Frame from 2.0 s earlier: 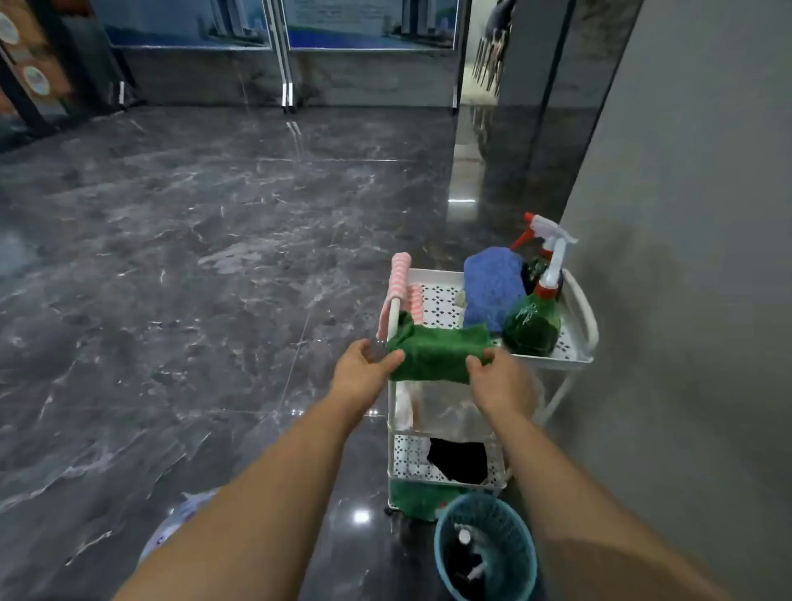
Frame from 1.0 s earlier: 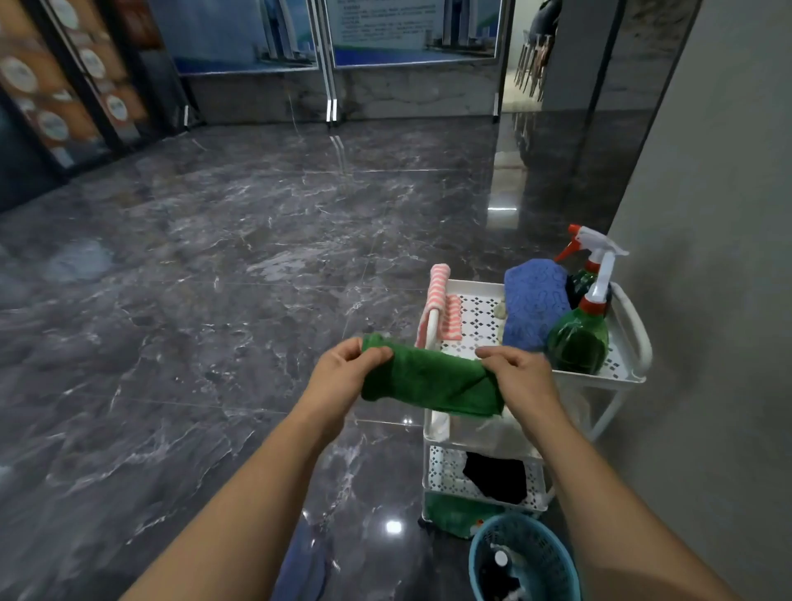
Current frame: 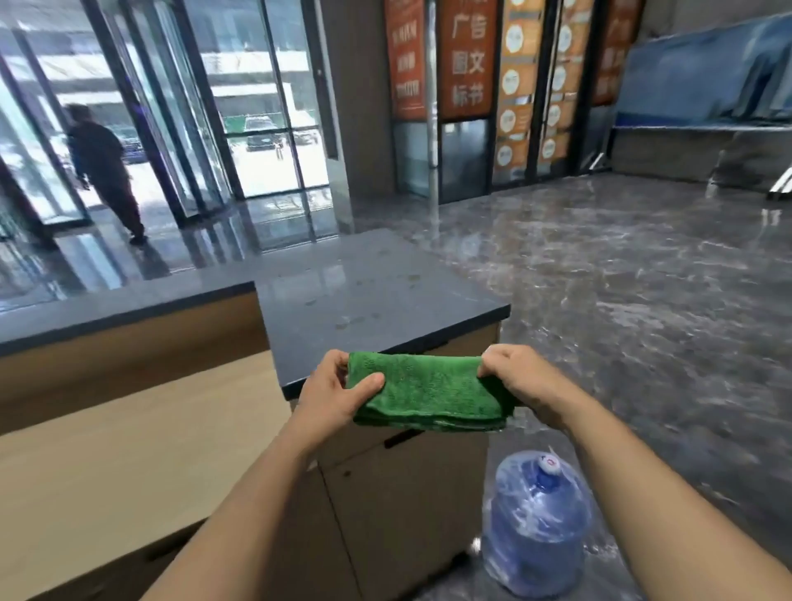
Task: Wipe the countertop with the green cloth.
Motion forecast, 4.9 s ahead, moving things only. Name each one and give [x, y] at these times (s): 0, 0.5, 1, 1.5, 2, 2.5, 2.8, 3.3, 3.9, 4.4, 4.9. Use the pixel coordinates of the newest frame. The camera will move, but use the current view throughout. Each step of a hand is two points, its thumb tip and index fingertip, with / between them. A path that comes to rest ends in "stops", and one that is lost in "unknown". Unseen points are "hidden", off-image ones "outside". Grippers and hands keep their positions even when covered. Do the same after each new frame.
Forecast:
green cloth: [429, 392] [269, 474] [212, 514] [192, 492] [234, 467] [226, 461] [228, 457] [224, 455] [267, 436] [139, 491] [265, 435]
left hand: [387, 378]/[365, 375] [218, 452]/[253, 496] [203, 492]/[206, 471] [178, 485]/[176, 457] [181, 490]/[183, 450] [139, 519]/[132, 461] [139, 528]/[132, 470] [140, 530]/[132, 468] [139, 534]/[122, 468] [99, 533]/[111, 473] [86, 514]/[86, 474]
right hand: [479, 370]/[489, 376] [234, 457]/[251, 441] [216, 471]/[218, 476] [204, 458]/[209, 449] [250, 450]/[257, 428] [205, 464]/[231, 435] [208, 469]/[226, 436] [195, 457]/[219, 423] [248, 439]/[259, 408] [109, 506]/[121, 466] [248, 438]/[263, 408]

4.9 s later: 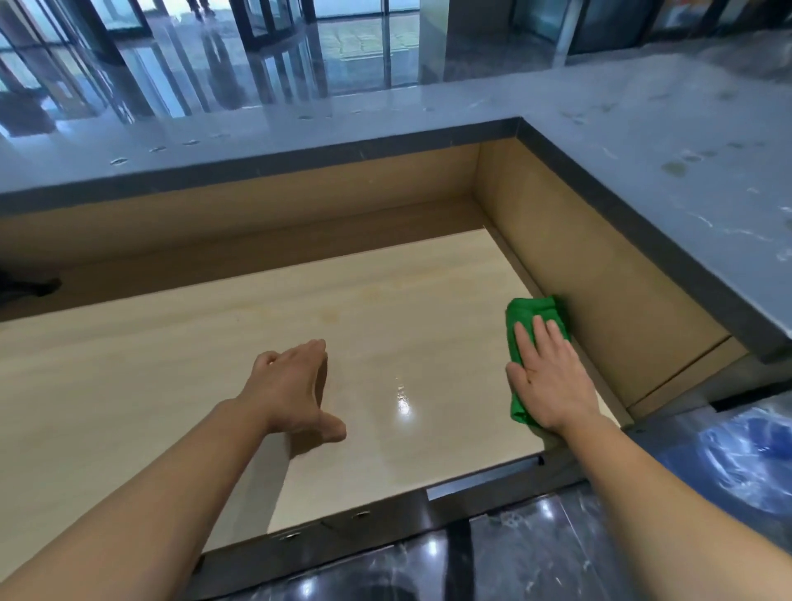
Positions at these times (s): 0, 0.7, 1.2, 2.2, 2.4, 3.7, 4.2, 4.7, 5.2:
green cloth: [537, 359] [411, 334] [468, 315] [470, 278] [375, 279] [351, 253] [461, 224] [318, 251] [451, 223]
left hand: [349, 427]/[323, 368] [336, 411]/[315, 333] [338, 411]/[316, 339] [321, 348]/[300, 309] [316, 339]/[289, 268] [315, 341]/[293, 291] [316, 338]/[292, 275] stops
right hand: [513, 358]/[526, 319] [388, 337]/[395, 302] [439, 308]/[463, 281] [444, 274]/[463, 249] [348, 277]/[358, 248] [334, 251]/[331, 237] [445, 224]/[453, 202] [304, 252]/[295, 236] [433, 224]/[440, 202]

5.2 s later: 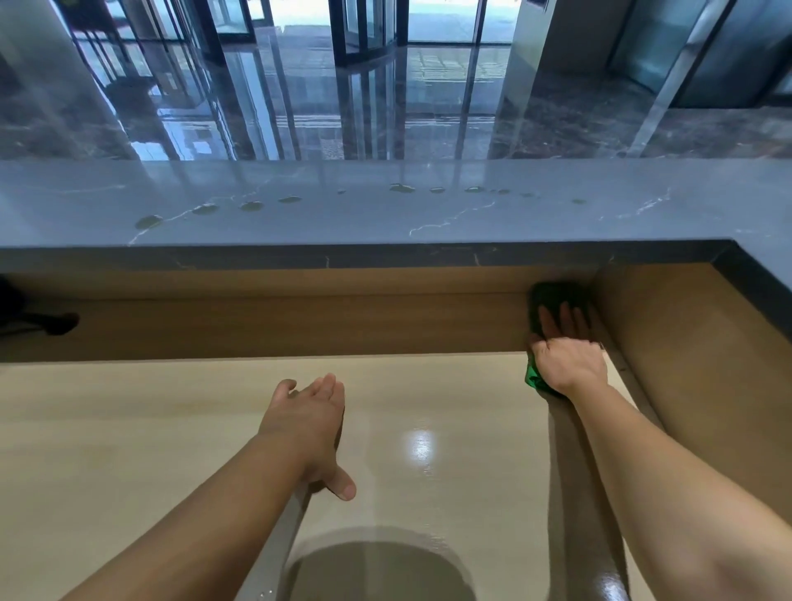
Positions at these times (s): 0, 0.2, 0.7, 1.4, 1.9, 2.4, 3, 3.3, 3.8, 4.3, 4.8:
green cloth: [559, 336] [532, 339] [304, 333] [381, 358] [321, 395] [227, 419] [379, 434] [186, 479] [377, 535] [275, 586] outside
left hand: [356, 488]/[339, 373] [362, 483]/[340, 370] [159, 508]/[174, 384] [129, 527]/[152, 395] [129, 536]/[141, 384] [130, 535]/[151, 409] [131, 531]/[148, 405] [72, 576]/[80, 428] outside/[69, 578] outside/[61, 550] outside/[67, 571]
right hand: [534, 333]/[546, 302] [504, 335]/[523, 304] [279, 335]/[294, 299] [355, 353]/[375, 333] [293, 382]/[323, 347] [198, 422]/[214, 375] [349, 422]/[383, 385] [143, 479]/[179, 424] [343, 536]/[370, 472] [230, 580]/[275, 510] outside/[243, 550]

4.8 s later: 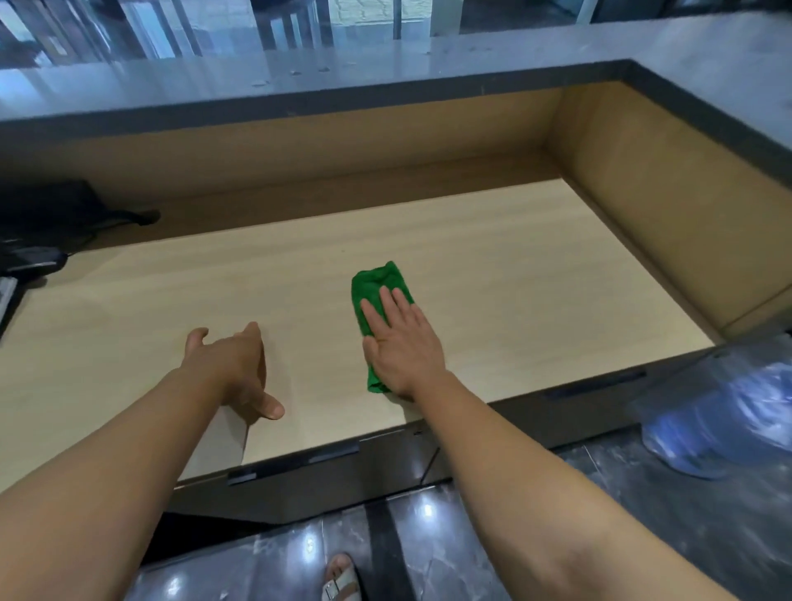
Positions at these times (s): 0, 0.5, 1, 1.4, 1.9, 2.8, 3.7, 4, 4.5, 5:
green cloth: [386, 325] [495, 321] [339, 360] [519, 339] [329, 376] [454, 338] [111, 430] [296, 351] [128, 383] [314, 316]
left hand: [291, 406]/[254, 328] [290, 406]/[261, 334] [291, 406]/[266, 341] [283, 422]/[270, 345] [276, 434]/[256, 391] [279, 431]/[259, 369] [31, 491]/[40, 411] [14, 501]/[57, 443] [80, 471]/[87, 451] [93, 471]/[85, 452]
right hand: [367, 332]/[365, 294] [469, 320]/[484, 286] [325, 372]/[317, 331] [497, 343]/[503, 305] [293, 394]/[296, 347] [427, 336]/[444, 300] [76, 448]/[80, 400] [269, 348]/[283, 310] [95, 396]/[98, 353] [289, 317]/[295, 282]

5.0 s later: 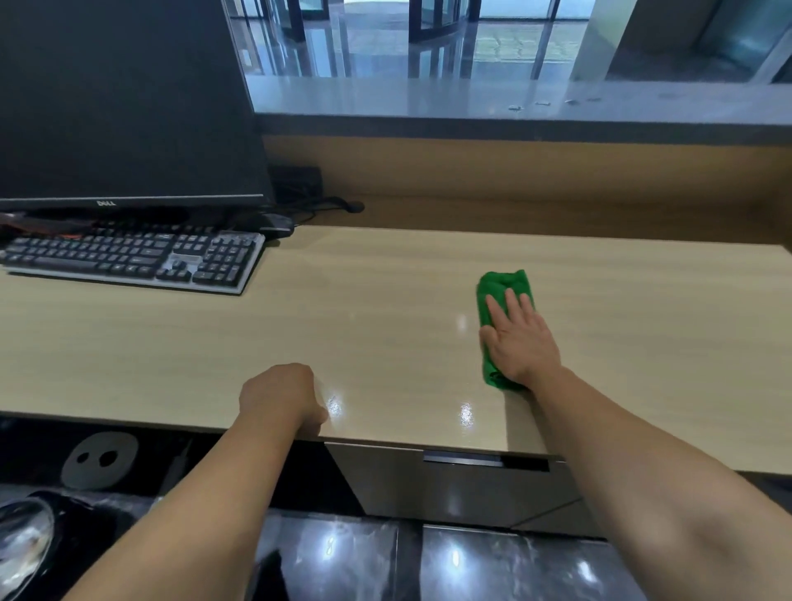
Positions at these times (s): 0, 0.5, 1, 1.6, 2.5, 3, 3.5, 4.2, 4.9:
green cloth: [507, 327] [446, 313] [382, 285] [428, 257] [472, 240] [401, 222] [496, 246] [510, 291] [426, 351]
left hand: [313, 409]/[306, 391] [299, 377]/[290, 374] [336, 326]/[319, 297] [354, 317]/[336, 281] [352, 318]/[333, 283] [348, 315]/[336, 290] [352, 320]/[335, 292] [366, 326]/[364, 288] [358, 340]/[360, 308]
right hand: [487, 322]/[492, 291] [420, 306]/[435, 277] [366, 286]/[367, 258] [405, 248]/[424, 228] [452, 234]/[464, 218] [389, 222]/[386, 206] [477, 239]/[490, 222] [493, 287]/[505, 262] [397, 359]/[408, 318]

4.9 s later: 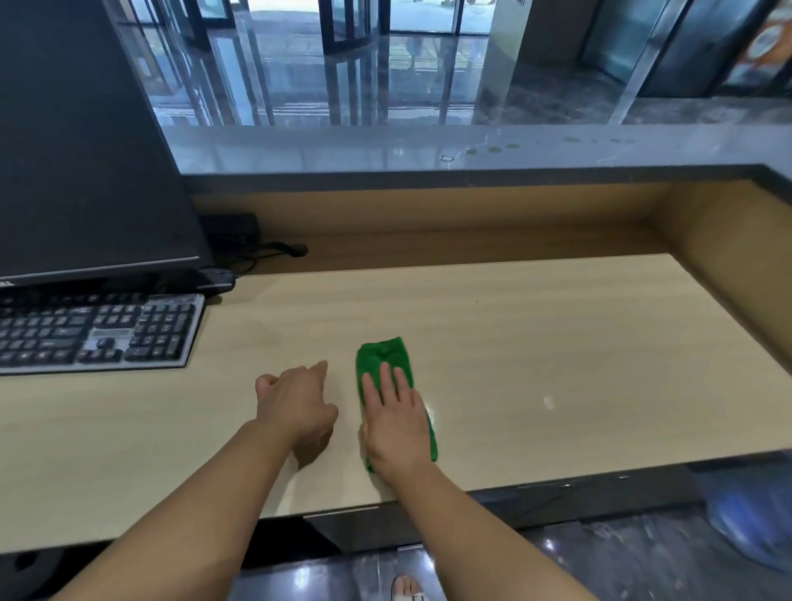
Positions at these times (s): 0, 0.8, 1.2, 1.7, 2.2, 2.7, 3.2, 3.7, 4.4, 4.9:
green cloth: [392, 400] [412, 287] [473, 176] [428, 155] [487, 143] [385, 146] [236, 137] [396, 145] [230, 162] [410, 155]
left hand: [323, 402]/[321, 365] [376, 279]/[351, 271] [393, 189]/[373, 182] [389, 148]/[373, 123] [387, 165]/[373, 138] [275, 166]/[270, 155] [259, 197]/[267, 154] [268, 194]/[267, 160] [203, 204]/[193, 149] [261, 188]/[256, 141]
right hand: [365, 413]/[370, 368] [411, 245]/[400, 240] [487, 127]/[474, 126] [416, 144]/[416, 127] [478, 125]/[487, 110] [368, 127]/[385, 107] [221, 140]/[217, 121] [384, 128]/[393, 111] [205, 156]/[208, 131] [398, 142]/[405, 125]

